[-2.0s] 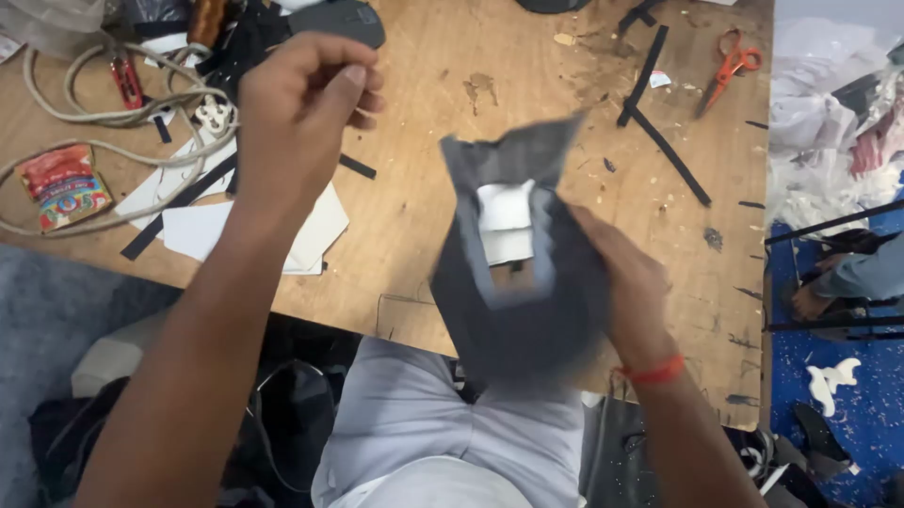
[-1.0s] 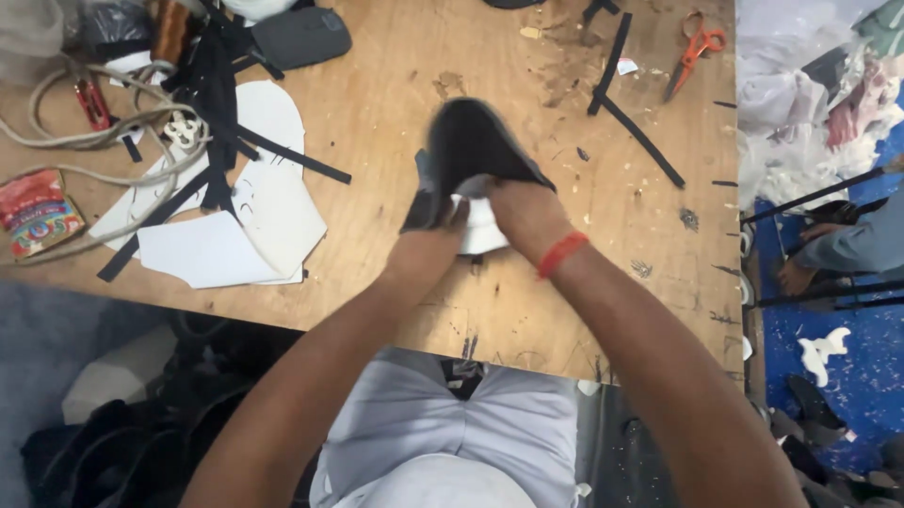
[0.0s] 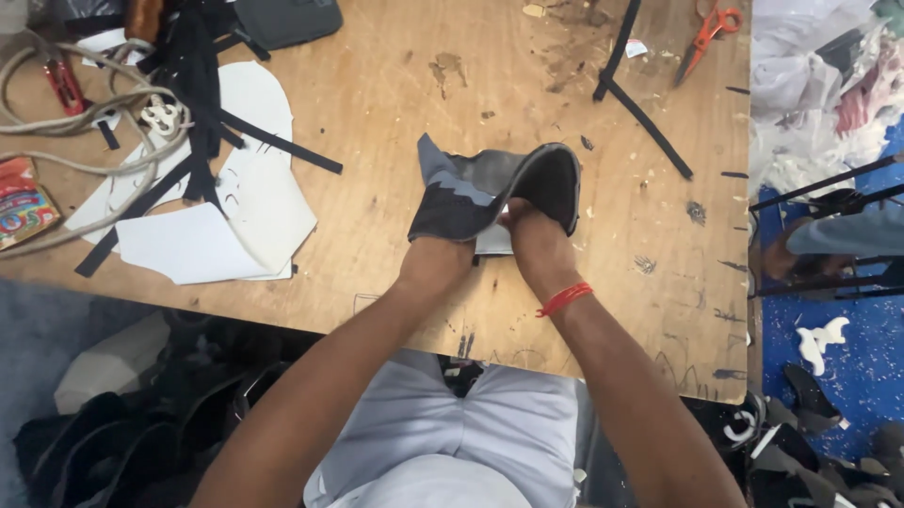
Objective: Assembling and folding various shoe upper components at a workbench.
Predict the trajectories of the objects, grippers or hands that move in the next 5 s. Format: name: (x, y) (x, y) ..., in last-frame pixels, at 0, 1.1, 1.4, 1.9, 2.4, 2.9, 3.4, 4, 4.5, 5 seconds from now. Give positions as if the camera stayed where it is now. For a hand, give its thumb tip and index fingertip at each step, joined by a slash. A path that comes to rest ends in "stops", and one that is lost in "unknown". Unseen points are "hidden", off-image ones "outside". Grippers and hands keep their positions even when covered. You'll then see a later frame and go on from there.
black shoe upper with grey trim: (497, 190) (501, 181) (518, 224) (497, 233) (508, 239) (494, 191) (478, 213) (513, 221) (494, 221) (491, 210)
left hand: (469, 243)/(478, 211) (492, 259)/(486, 241) (499, 254)/(508, 213) (495, 279)/(512, 229) (501, 277)/(512, 243) (472, 242)/(476, 230) (471, 286)/(474, 246) (512, 228)/(502, 176) (477, 262)/(493, 233) (481, 242)/(486, 231)
right hand: (507, 217)/(506, 215) (491, 227)/(497, 228) (504, 243)/(496, 214) (498, 253)/(493, 217) (481, 275)/(490, 250) (498, 277)/(483, 239) (502, 277)/(483, 233) (522, 262)/(517, 239) (507, 278)/(499, 247) (504, 257)/(503, 234)

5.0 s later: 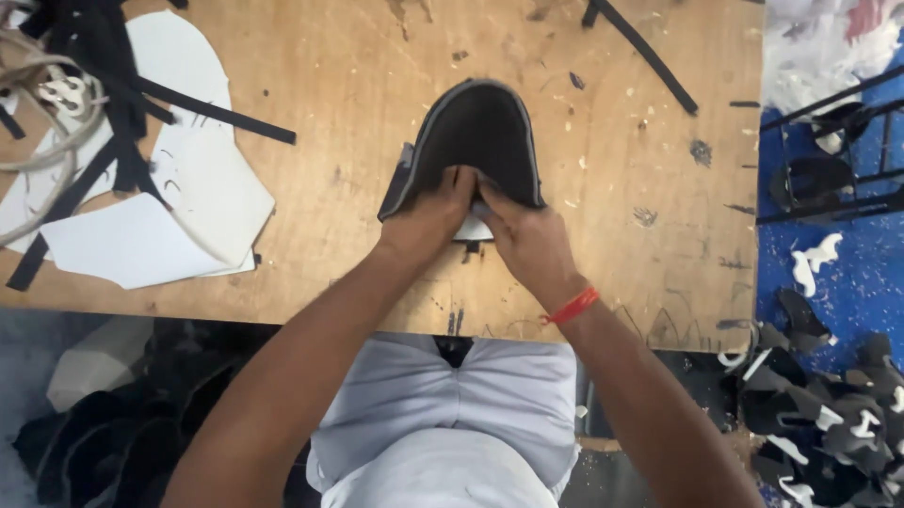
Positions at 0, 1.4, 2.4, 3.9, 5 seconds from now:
black shoe upper with grey trim: (466, 155) (495, 178) (388, 161) (384, 179) (421, 177)
left hand: (457, 194)/(462, 179) (457, 248)/(475, 224) (418, 178)/(414, 169) (403, 191)/(411, 162) (444, 173)/(447, 151)
right hand: (483, 212)/(482, 185) (529, 212)/(518, 207) (444, 183)/(456, 189) (453, 206)/(439, 190) (474, 194)/(466, 171)

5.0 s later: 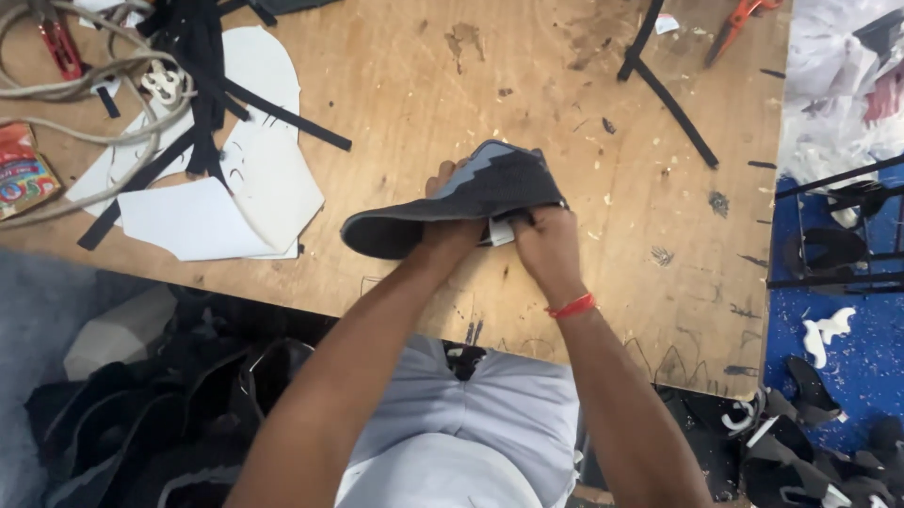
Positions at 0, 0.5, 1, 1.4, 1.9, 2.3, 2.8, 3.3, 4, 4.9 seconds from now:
black shoe upper with grey trim: (466, 198) (451, 197) (452, 190) (458, 192) (471, 208) (470, 197) (470, 192) (465, 184) (459, 217) (484, 211)
left hand: (486, 197)/(490, 178) (488, 206)/(488, 193) (489, 203)/(490, 190) (486, 196)/(490, 183) (469, 227)/(475, 202) (464, 230)/(468, 203) (460, 226)/(474, 197) (465, 238)/(467, 201) (475, 303)/(471, 271) (458, 242)/(462, 210)
right hand: (514, 215)/(509, 195) (495, 237)/(495, 225) (492, 225)/(494, 221) (495, 240)/(490, 220) (482, 262)/(493, 238) (466, 278)/(485, 221) (466, 273)/(486, 214) (492, 239)/(483, 226) (448, 260)/(434, 231) (462, 287)/(449, 271)

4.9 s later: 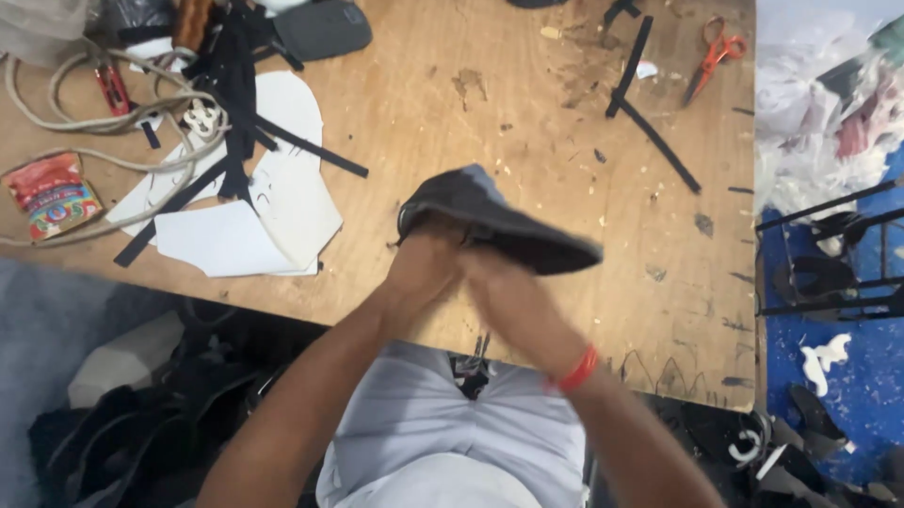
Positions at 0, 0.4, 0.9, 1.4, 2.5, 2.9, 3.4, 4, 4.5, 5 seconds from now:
black shoe upper with grey trim: (487, 219) (503, 215) (512, 213) (511, 209) (515, 209) (512, 220) (506, 213) (511, 214) (518, 201) (513, 211)
left hand: (464, 250)/(467, 221) (462, 236)/(464, 219) (468, 233)/(463, 220) (481, 228)/(473, 218) (478, 226)/(481, 215) (475, 249)/(484, 230) (469, 250)/(481, 225) (499, 276)/(484, 225) (503, 303)/(497, 231) (497, 308)/(490, 257)
right hand: (469, 283)/(457, 270) (497, 232)/(481, 203) (482, 221)/(486, 186) (501, 210)/(489, 189) (510, 228)/(504, 209) (505, 213)/(497, 189) (509, 230)/(505, 213) (494, 277)/(493, 231) (529, 224)/(514, 202) (483, 238)/(478, 226)

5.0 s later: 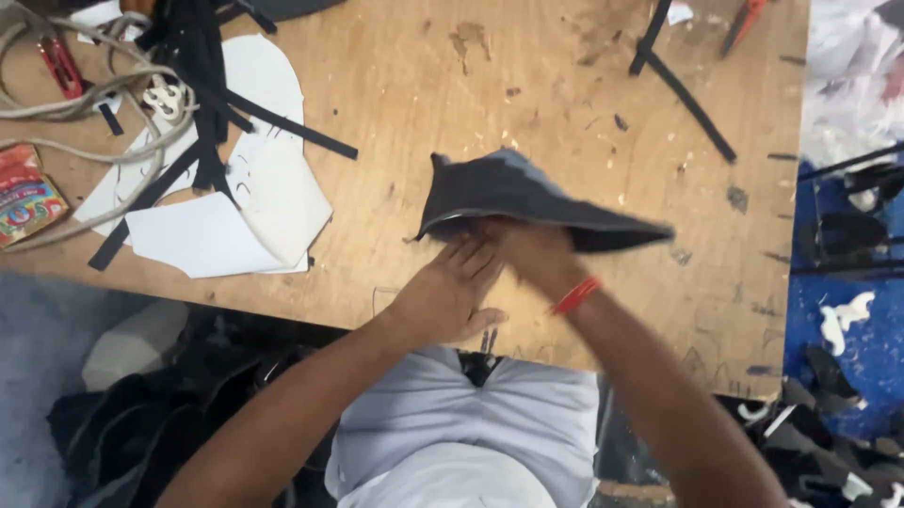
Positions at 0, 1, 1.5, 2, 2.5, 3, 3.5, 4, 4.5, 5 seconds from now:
black shoe upper with grey trim: (523, 202) (532, 199) (552, 263) (374, 197) (543, 162) (583, 233) (596, 304) (399, 369) hidden hidden
left hand: (504, 316)/(496, 257) (507, 331)/(503, 256) (531, 258)/(560, 220) (363, 231)/(360, 234) (439, 240)/(447, 193) (533, 374)/(528, 281) (510, 475)/(516, 383) (429, 502)/(389, 477) (383, 104)/(371, 65) outside
right hand: (488, 230)/(481, 215) (499, 218)/(488, 198) (459, 271)/(479, 231) (400, 277)/(395, 229) (506, 268)/(498, 240) (555, 302)/(559, 260) (614, 333)/(598, 284) (515, 302)/(499, 318) (527, 221)/(549, 175) (514, 196)/(543, 137)

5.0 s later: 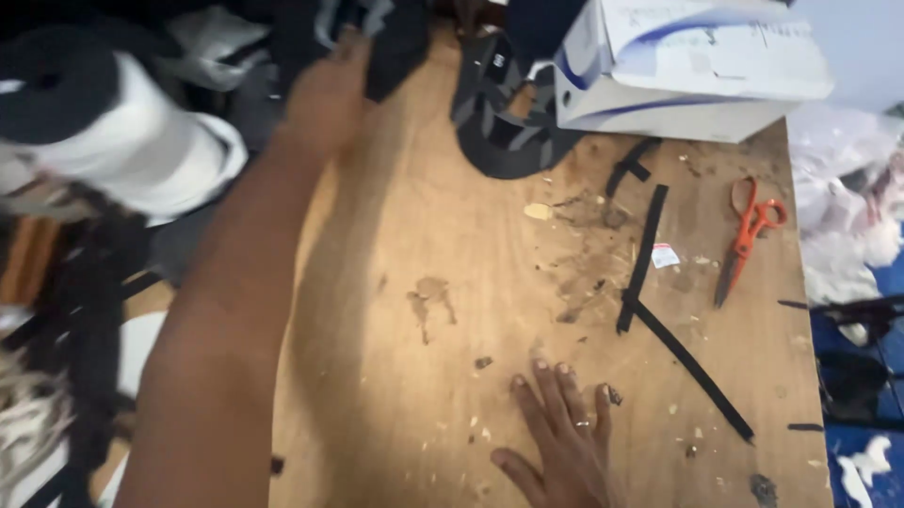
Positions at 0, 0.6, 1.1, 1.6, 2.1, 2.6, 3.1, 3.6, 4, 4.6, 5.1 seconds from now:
black shoe upper with grey trim: (360, 35) (367, 36) (353, 77) outside hidden hidden hidden outside outside outside outside
left hand: (368, 101)/(362, 40) (374, 147)/(376, 101) (364, 122)/(338, 79) outside/(510, 499) outside outside outside outside (433, 480)/(430, 433) (428, 503)/(430, 443) (440, 474)/(442, 437)
right hand: (496, 450)/(525, 378) (509, 446)/(538, 378) (500, 465)/(531, 393) outside/(654, 458) outside outside outside outside outside (487, 481)/(477, 437) (480, 489)/(480, 467)

